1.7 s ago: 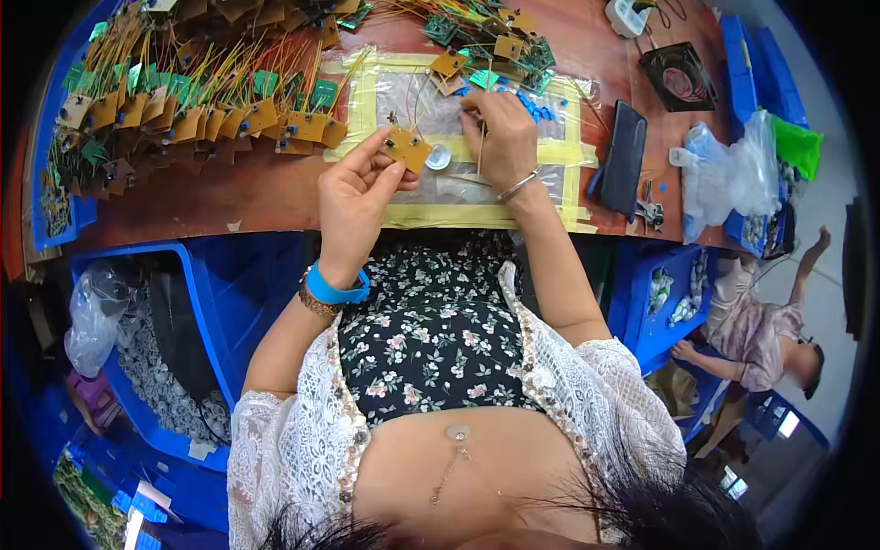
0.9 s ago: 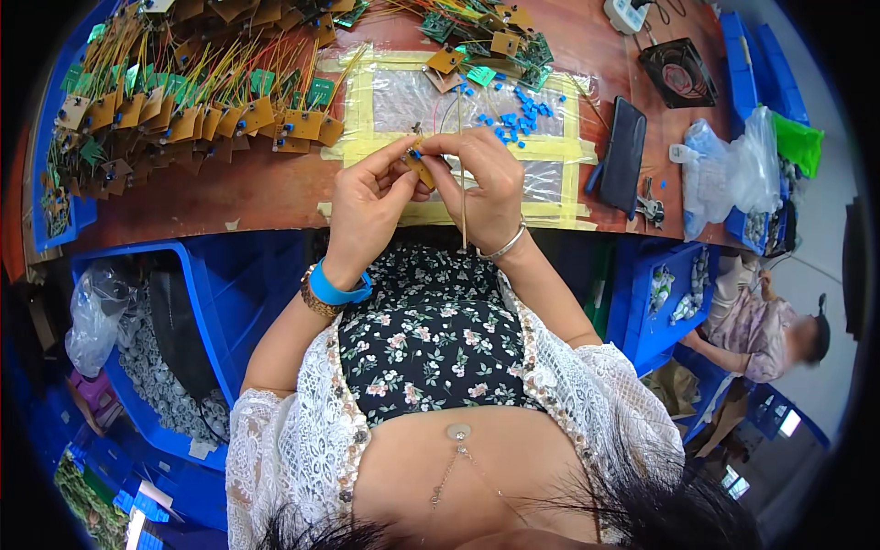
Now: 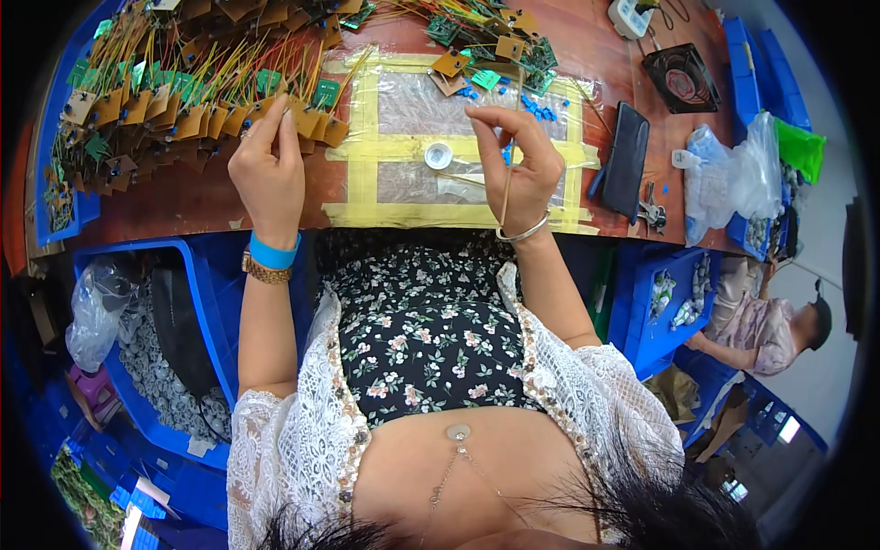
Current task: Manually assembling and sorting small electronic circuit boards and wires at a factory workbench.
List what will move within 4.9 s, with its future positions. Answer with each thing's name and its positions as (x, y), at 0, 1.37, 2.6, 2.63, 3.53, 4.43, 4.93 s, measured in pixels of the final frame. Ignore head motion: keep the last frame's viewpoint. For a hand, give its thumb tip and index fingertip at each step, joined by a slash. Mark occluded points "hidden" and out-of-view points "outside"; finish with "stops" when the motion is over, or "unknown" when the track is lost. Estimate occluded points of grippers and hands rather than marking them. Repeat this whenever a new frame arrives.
thin wooden stick: (510, 158) (499, 185) (512, 186) (515, 185) (509, 123) (484, 104) (481, 187)
brown circuit board wired to green board: (450, 65) (398, 114) (427, 147) (426, 146) (401, 127) (398, 127) (429, 142)
brown circuit board wired to green board: (448, 82) (419, 112) (413, 122) stops
small blue cap: hidden hidden hidden hidden hidden (467, 99) (434, 151)
left hand: (292, 117)/(284, 94) (390, 106)/(391, 86) (423, 159)/(418, 121) (423, 160)/(419, 122) (401, 144)/(392, 105) (395, 143)/(387, 107) (430, 161)/(428, 121)
right hand: (480, 125)/(482, 112) (492, 153)/(462, 161) (527, 153)/(466, 162) (524, 153)/(464, 161) (495, 107)/(494, 97) (479, 97)/(478, 93) (459, 153)/(463, 147)

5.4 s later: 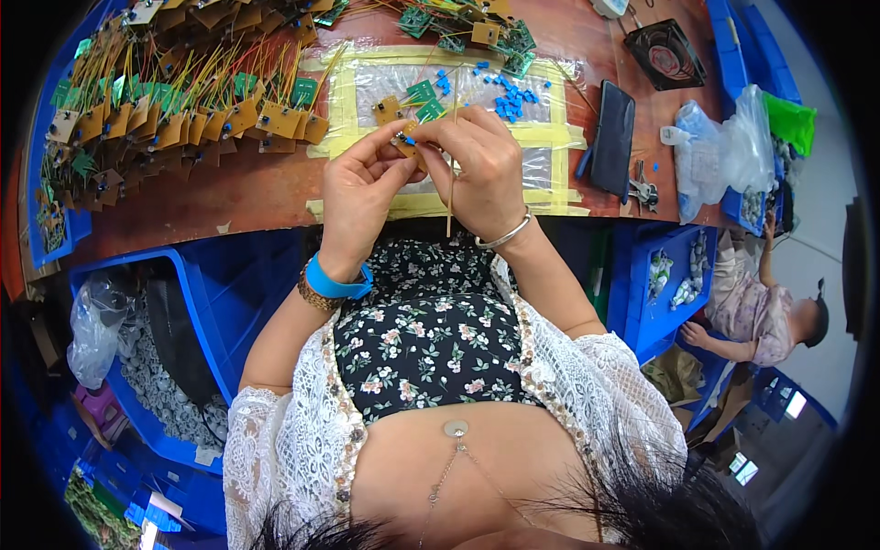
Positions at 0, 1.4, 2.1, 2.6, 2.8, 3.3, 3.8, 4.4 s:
thin wooden stick: (452, 158) (535, 124) (548, 67) (509, 89) (553, 120) (533, 92) (513, 146) (487, 169)
brown circuit board wired to green board: (410, 146) hidden (249, 112) stops
brown circuit board wired to green board: (388, 110) (388, 110) (388, 110) (397, 112) (391, 105) (371, 119) (358, 127) (369, 129)
small blue cap: (410, 140) hidden (234, 112) stops
left hand: (413, 158)/(412, 121) (293, 120)/(278, 94) (541, 266)/(539, 233) (384, 115)/(375, 92) (380, 111)/(375, 98) (345, 108)/(347, 93) (336, 117)/(336, 100) (364, 145)/(352, 110)
right hand: (430, 144)/(425, 134) (512, 87)/(484, 75) (550, 45)/(495, 20) (516, 60)/(447, 69) (563, 71)/(466, 73) (564, 80)/(526, 75) (540, 107)/(462, 137) (467, 136)/(441, 152)

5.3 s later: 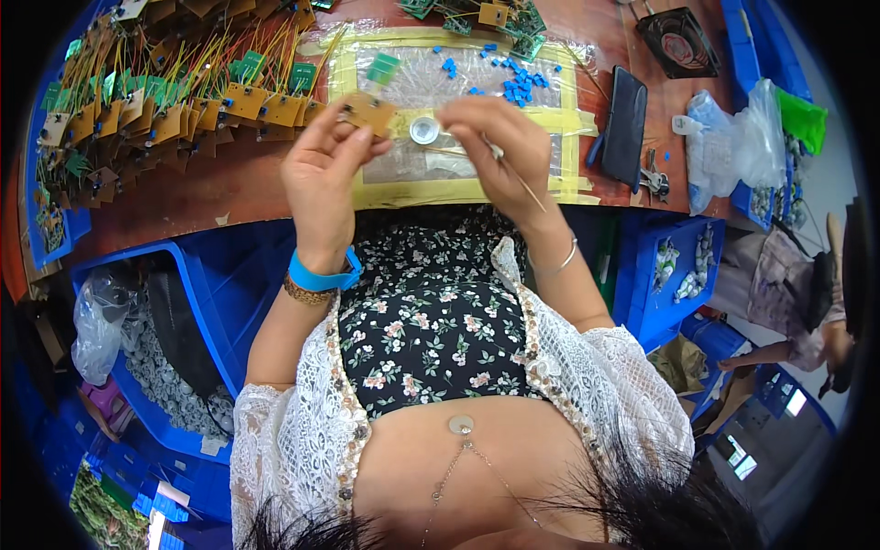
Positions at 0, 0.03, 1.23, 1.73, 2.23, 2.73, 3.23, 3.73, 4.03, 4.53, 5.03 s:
thin wooden stick: (506, 162) (501, 152) (490, 122) (451, 182) (462, 149) (457, 153) (472, 156) (543, 45) (520, 11) (523, 27) hidden
brown circuit board wired to green board: (369, 114) (358, 110) (378, 117) (403, 127) (411, 143) (412, 149) (326, 107) hidden hidden hidden hidden
bunch of wired circuit boards: (481, 14) (481, 14) (481, 14) (481, 14) (481, 14) (481, 14) (481, 14) (481, 14) outside outside (479, 5)
small blue cap: hidden hidden (462, 95) (439, 109) (411, 128) (408, 132) hidden hidden hidden hidden hidden
left hand: (386, 137)/(379, 100) (374, 132)/(364, 96) (375, 130)/(364, 96) (406, 143)/(403, 108) (410, 145)/(411, 112) (409, 145)/(415, 118) (305, 102)/(310, 81) (294, 77)/(278, 54) (423, 7)/outside (441, 16)/outside (428, 47)/(427, 11)
right hand: (454, 124)/(448, 111) (451, 113)/(446, 99) (473, 92)/(473, 88) (427, 140)/(422, 129) (431, 134)/(431, 119) (429, 137)/(428, 125) (434, 127)/(433, 114) (504, 37)/(537, 2) (478, 20)/outside (491, 22)/outside outside

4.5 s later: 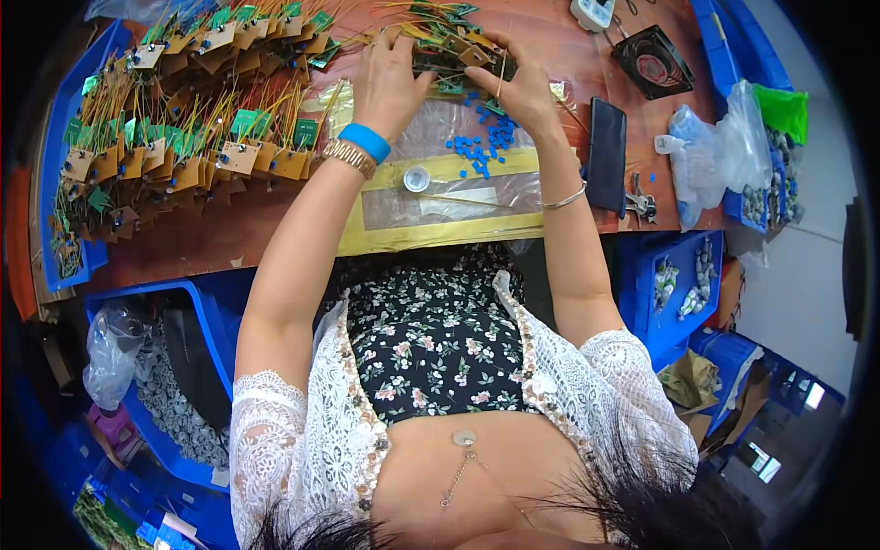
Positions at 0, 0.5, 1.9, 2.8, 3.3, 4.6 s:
thin wooden stick: (502, 71) hidden hidden hidden (502, 178) (449, 216)
brown circuit board wired to green board: hidden hidden hidden (357, 164) (356, 181) (389, 189)
bunch of wired circuit boards: (451, 52) (459, 56) (463, 74) stops
left hand: (426, 68)/(414, 42) (416, 100)/(413, 65) (359, 119)/(370, 87) (346, 150)/(349, 129) (358, 194)/(346, 159) (395, 204)/(383, 163)
right hand: (472, 70)/(491, 34) (454, 12)/outside (423, 144)/(412, 123) (569, 85)/(554, 61) (516, 140)/(468, 162) (432, 203)/(421, 206)

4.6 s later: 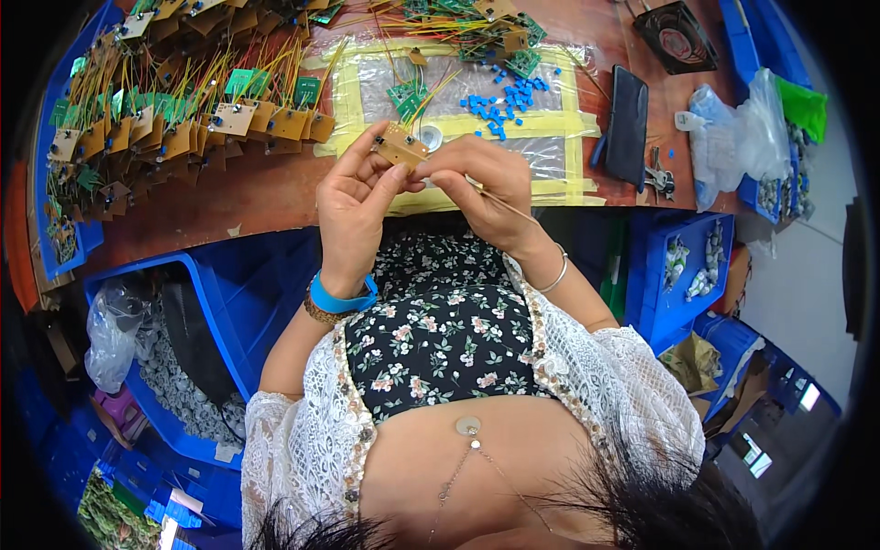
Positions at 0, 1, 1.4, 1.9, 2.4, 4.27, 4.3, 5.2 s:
thin wooden stick: (465, 179) (462, 169) (458, 169) (460, 162) (459, 163) (481, 162) (481, 162) (468, 172)
brown circuit board wired to green board: (399, 148) (406, 149) (411, 158) (415, 164) (415, 165) (209, 131) stops
brown circuit board wired to green board: (417, 58) (417, 58) (417, 58) (417, 58) (417, 58) (361, 129) (361, 129) (412, 138)
small blue cap: hidden hidden hidden (411, 149) (406, 151) (193, 138) stops
left hand: (405, 165)/(392, 121) (412, 168)/(401, 122) (415, 171)/(407, 126) (418, 175)/(416, 130) (403, 159)/(416, 132) (352, 121)/(348, 103) (351, 122)/(347, 104) (408, 151)/(404, 115)
right hand: (447, 163)/(434, 167) (432, 154)/(431, 148) (426, 159)/(422, 146) (429, 155)/(428, 137) (429, 154)/(425, 138) (466, 135)/(447, 148) (465, 135)/(447, 148) (453, 154)/(436, 156)

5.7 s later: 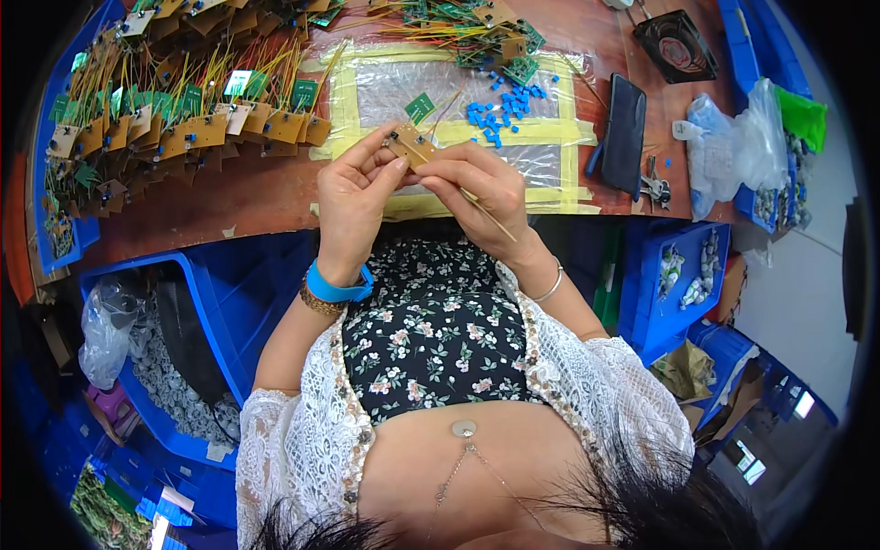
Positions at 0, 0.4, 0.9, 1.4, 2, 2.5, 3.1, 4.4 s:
thin wooden stick: (458, 190) (490, 124) (478, 178) (464, 171) (463, 171) (444, 176) (542, 64) (493, 171)
brown circuit board wired to green board: (410, 146) (393, 139) (413, 148) (417, 158) (418, 163) (404, 169) (162, 127) hidden
small blue cap: hidden (476, 104) (450, 121) (417, 143) (412, 146) hidden hidden hidden
left hand: (403, 157)/(400, 123) (389, 153)/(384, 117) (411, 160)/(407, 124) (418, 165)/(416, 129) (411, 156)/(417, 130) (394, 147)/(407, 137) (169, 122)/(163, 111) (346, 130)/(346, 109)
right hand: (433, 177)/(434, 165) (479, 107)/(481, 97) (445, 142)/(446, 132) (432, 150)/(434, 137) (430, 149)/(431, 139) (416, 157)/(416, 146) (527, 29)/(537, 14) (484, 144)/(442, 145)

